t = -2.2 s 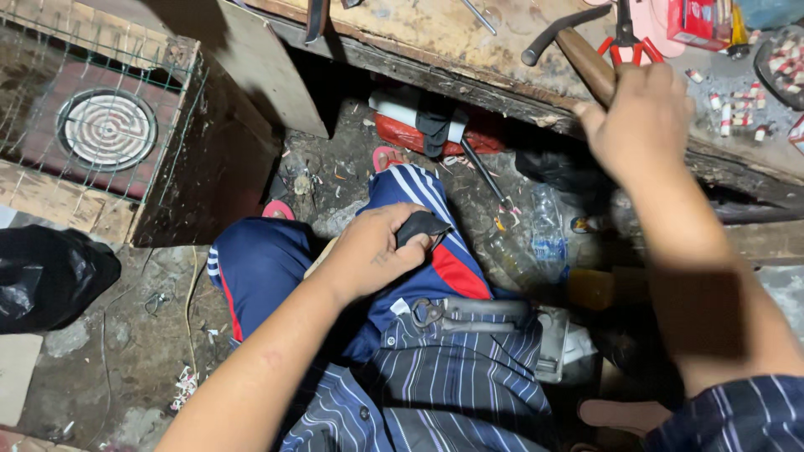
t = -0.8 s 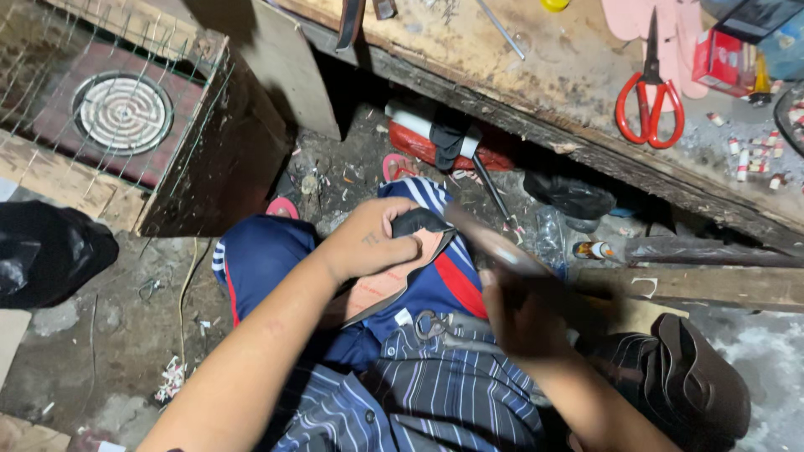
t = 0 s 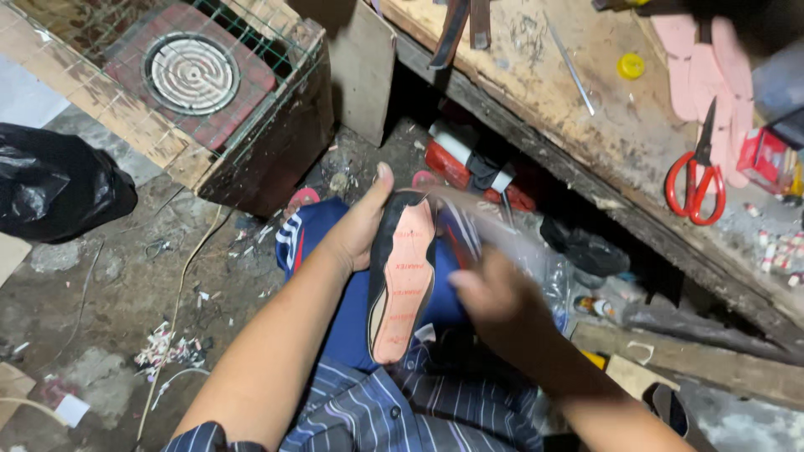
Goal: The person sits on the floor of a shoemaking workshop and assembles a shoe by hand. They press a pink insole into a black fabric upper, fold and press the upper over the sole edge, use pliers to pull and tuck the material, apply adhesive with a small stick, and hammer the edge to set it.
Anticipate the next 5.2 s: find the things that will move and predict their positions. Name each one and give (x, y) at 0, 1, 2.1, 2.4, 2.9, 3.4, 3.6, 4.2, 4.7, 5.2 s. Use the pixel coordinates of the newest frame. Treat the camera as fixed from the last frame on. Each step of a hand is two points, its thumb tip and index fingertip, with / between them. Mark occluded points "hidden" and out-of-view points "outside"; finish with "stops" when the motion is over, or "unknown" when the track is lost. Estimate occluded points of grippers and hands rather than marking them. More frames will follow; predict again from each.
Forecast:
black shoe with pink insole on a wooden last: (403, 276) (401, 285) (288, 270) (296, 328) (326, 361) (334, 320) (344, 310) (356, 309) (298, 267) (331, 302)
wooden-handled hammer: (477, 245) (487, 295) (615, 178) stops
gray-handled metal pincers: hidden hidden (468, 357) (466, 404) (402, 398) (384, 331) (393, 313) (392, 307) (348, 270) (361, 330)
left hand: (393, 145)/(454, 190) (377, 149)/(443, 195) (281, 258)/(264, 214) (317, 337)/(307, 289) (358, 388)/(354, 340) (361, 335)/(349, 291) (348, 323)/(347, 276) (365, 315)/(355, 265) (317, 280)/(302, 225) (329, 307)/(336, 256)
right hand: (464, 271)/(472, 263) (462, 307)/(468, 304) (456, 386)/(471, 337) (445, 427)/(436, 368) (403, 425)/(377, 402) (357, 327)/(356, 313) (371, 320)/(363, 314) (413, 332)/(416, 277) (342, 275)/(353, 245) (361, 378)/(381, 329)

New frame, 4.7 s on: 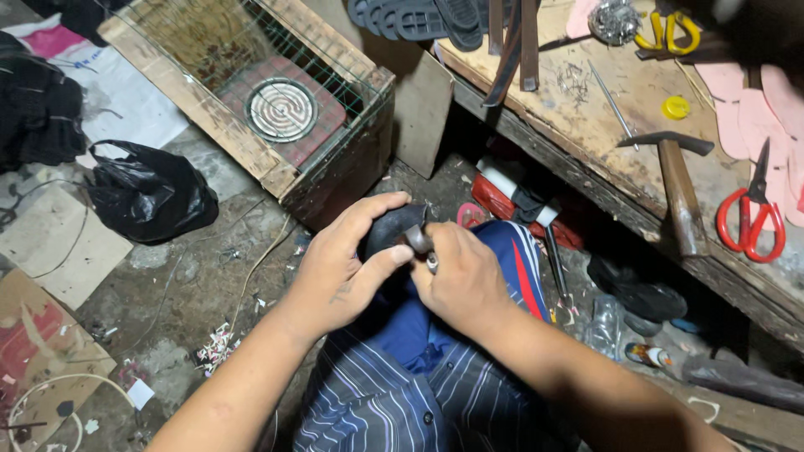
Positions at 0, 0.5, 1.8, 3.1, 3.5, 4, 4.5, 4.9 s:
black shoe with pink insole on a wooden last: (392, 234) (417, 266) (413, 267) (413, 269) (419, 261) (413, 266) (426, 278) (430, 306)
gray-handled metal pincers: (425, 251) (435, 298) (430, 307) (431, 301) (440, 290) (432, 285) (433, 322) (452, 340)
left hand: (405, 248)/(400, 198) (417, 267)/(422, 229) (408, 267)/(419, 245) (411, 268)/(412, 247) (414, 273)/(415, 245) (410, 260)/(411, 242) (411, 272)/(420, 256) (418, 316)/(422, 287)
right hand: (414, 261)/(428, 232) (430, 349)/(450, 308) (420, 343)/(422, 310) (421, 338)/(424, 313) (427, 303)/(433, 287) (433, 312)/(445, 295) (428, 347)/(416, 316) (446, 369)/(441, 352)

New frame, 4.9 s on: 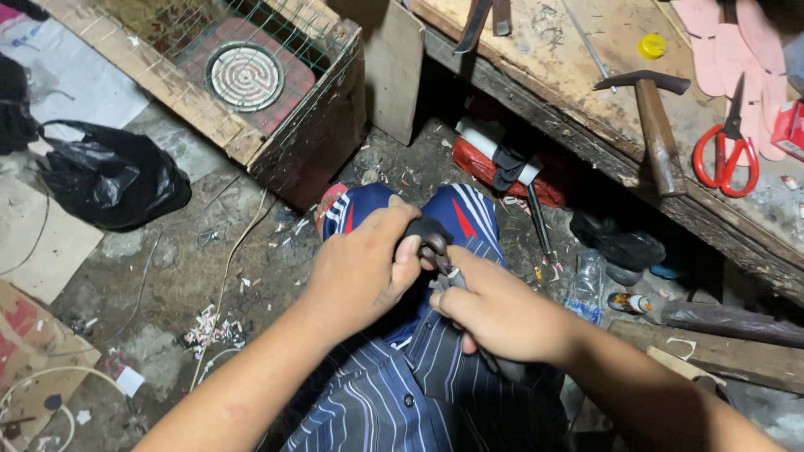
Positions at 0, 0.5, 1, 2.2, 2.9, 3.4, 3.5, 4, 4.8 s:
black shoe with pink insole on a wooden last: (422, 234) (421, 236) (405, 233) (400, 235) (401, 240) (390, 237) (390, 240) (383, 231) (374, 225)
gray-handled metal pincers: (446, 272) (415, 274) (422, 282) (401, 270) (418, 283) (407, 272) (415, 284) (389, 269) (378, 259)
left hand: (411, 243)/(412, 216) (399, 234)/(411, 210) (384, 231)/(389, 213) (383, 242)/(390, 222) (385, 247)/(386, 228) (374, 243)/(371, 227) (375, 246)/(372, 228) (367, 230)/(351, 221) (356, 233)/(336, 223)
right hand: (442, 300)/(436, 286) (413, 310)/(419, 276) (423, 283)/(393, 274) (401, 306)/(407, 279) (409, 305)/(392, 295) (392, 290)/(388, 274) (393, 298)/(390, 291) (377, 293)/(370, 268) (371, 268)/(377, 252)

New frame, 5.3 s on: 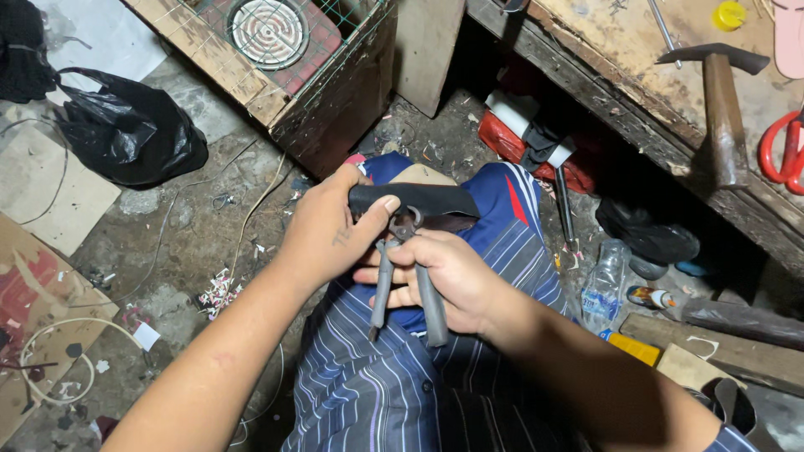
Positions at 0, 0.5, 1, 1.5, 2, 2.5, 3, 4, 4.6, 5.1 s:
black shoe with pink insole on a wooden last: (415, 200) (413, 197) (416, 201) (473, 181) (482, 168) (479, 169) (479, 166) (478, 185) (414, 171) (392, 172)
wooden-handled hammer: (724, 109) (724, 109) (724, 109) (723, 80) (532, 189) (664, 131) (571, 111) (627, 182) (588, 150) (515, 199)
gray-handled metal pincers: (404, 257) (397, 239) (529, 288) stops
left hand: (391, 204)/(364, 197) (396, 202)/(356, 181) (405, 219)/(368, 193) (501, 46)/(529, 104) (518, 44)/(533, 96) (518, 50)/(532, 100) (514, 35)/(540, 92) (499, 137)/(506, 114) (426, 166)/(427, 132) (402, 175)/(402, 149)
right hand: (398, 252)/(374, 251) (404, 260)/(406, 243) (564, 253)/(578, 208) (679, 106)/(691, 99) (551, 218)/(558, 209) (600, 150)/(608, 148) (559, 147)/(565, 145) (599, 213)/(599, 201) (559, 191)/(549, 165) (498, 208)/(482, 198)

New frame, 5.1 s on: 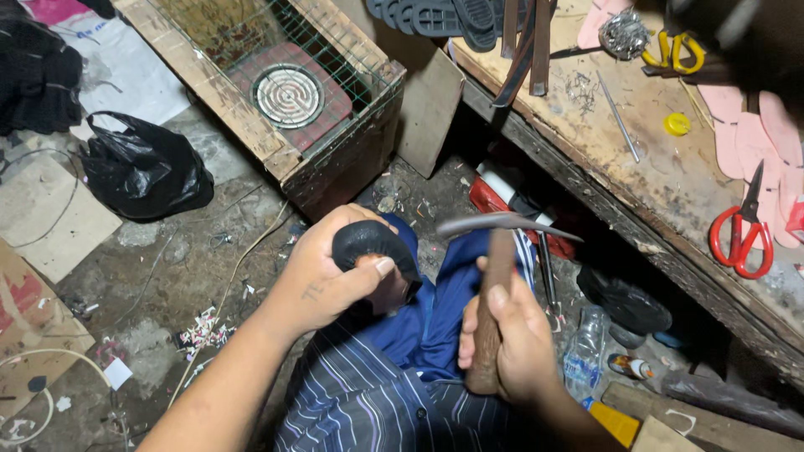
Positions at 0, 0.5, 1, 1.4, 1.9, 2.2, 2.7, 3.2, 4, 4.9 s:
black shoe with pink insole on a wooden last: (377, 261) (365, 243) (381, 233) (375, 220) (354, 220) (444, 272) (440, 296) (448, 298) (419, 287) (389, 269)
wooden-handled hammer: (495, 291) (656, 187) (667, 195) stops
gray-handled metal pincers: (511, 372) (511, 372) (511, 372) (511, 372) (511, 372) (511, 372) hidden hidden (500, 361) (499, 353)
left hand: (387, 266)/(388, 239) (370, 245)/(352, 197) (389, 232)/(374, 192) (378, 218)/(367, 183) (320, 201)/(326, 181) (345, 258)/(405, 233) (427, 300)/(424, 230) (465, 321)/(452, 231) (435, 330)/(424, 227) (375, 233)/(395, 208)
right hand: (479, 297)/(464, 283) (639, 212)/(670, 170) outside/(509, 411) (487, 374)/(499, 319) (438, 268)/(451, 236) (485, 241)/(510, 179) (443, 291)/(462, 225) (473, 282)/(487, 271) (501, 380)/(509, 340) (459, 292)/(457, 249)

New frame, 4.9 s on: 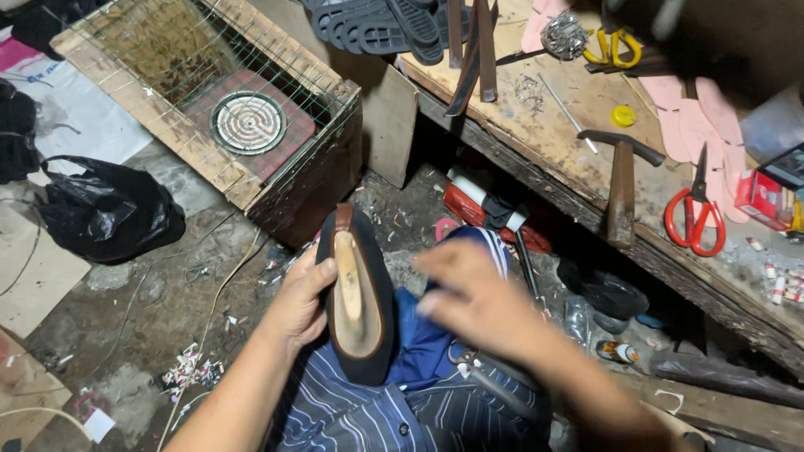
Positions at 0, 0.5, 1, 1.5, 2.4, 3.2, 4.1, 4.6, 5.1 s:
black shoe with pink insole on a wooden last: (356, 295) (350, 284) (327, 220) (302, 211) (315, 245) (342, 263) (385, 257) (402, 251) (388, 288)
wooden-handled hammer: (622, 185) (620, 157) (627, 151) stops
thin metal rod: (568, 113) (568, 113) (568, 113) (573, 74) (370, 278) (411, 307) (413, 301) (412, 307) hidden
left hand: (335, 262)/(357, 232) (334, 276)/(359, 247) (318, 241)/(326, 186) (289, 207)/(292, 170) (317, 261)/(307, 210) (364, 298)/(349, 240) (394, 267)/(388, 228) (391, 269)/(385, 237) (396, 303)/(390, 262)
right hand: (429, 311)/(422, 267) (608, 166)/(635, 138) (560, 116)/(566, 95) (559, 88)/(578, 80) (387, 297)/(366, 307) (398, 340)/(379, 323) (444, 322)/(445, 309) (436, 319)/(423, 308) (464, 294)/(459, 281)

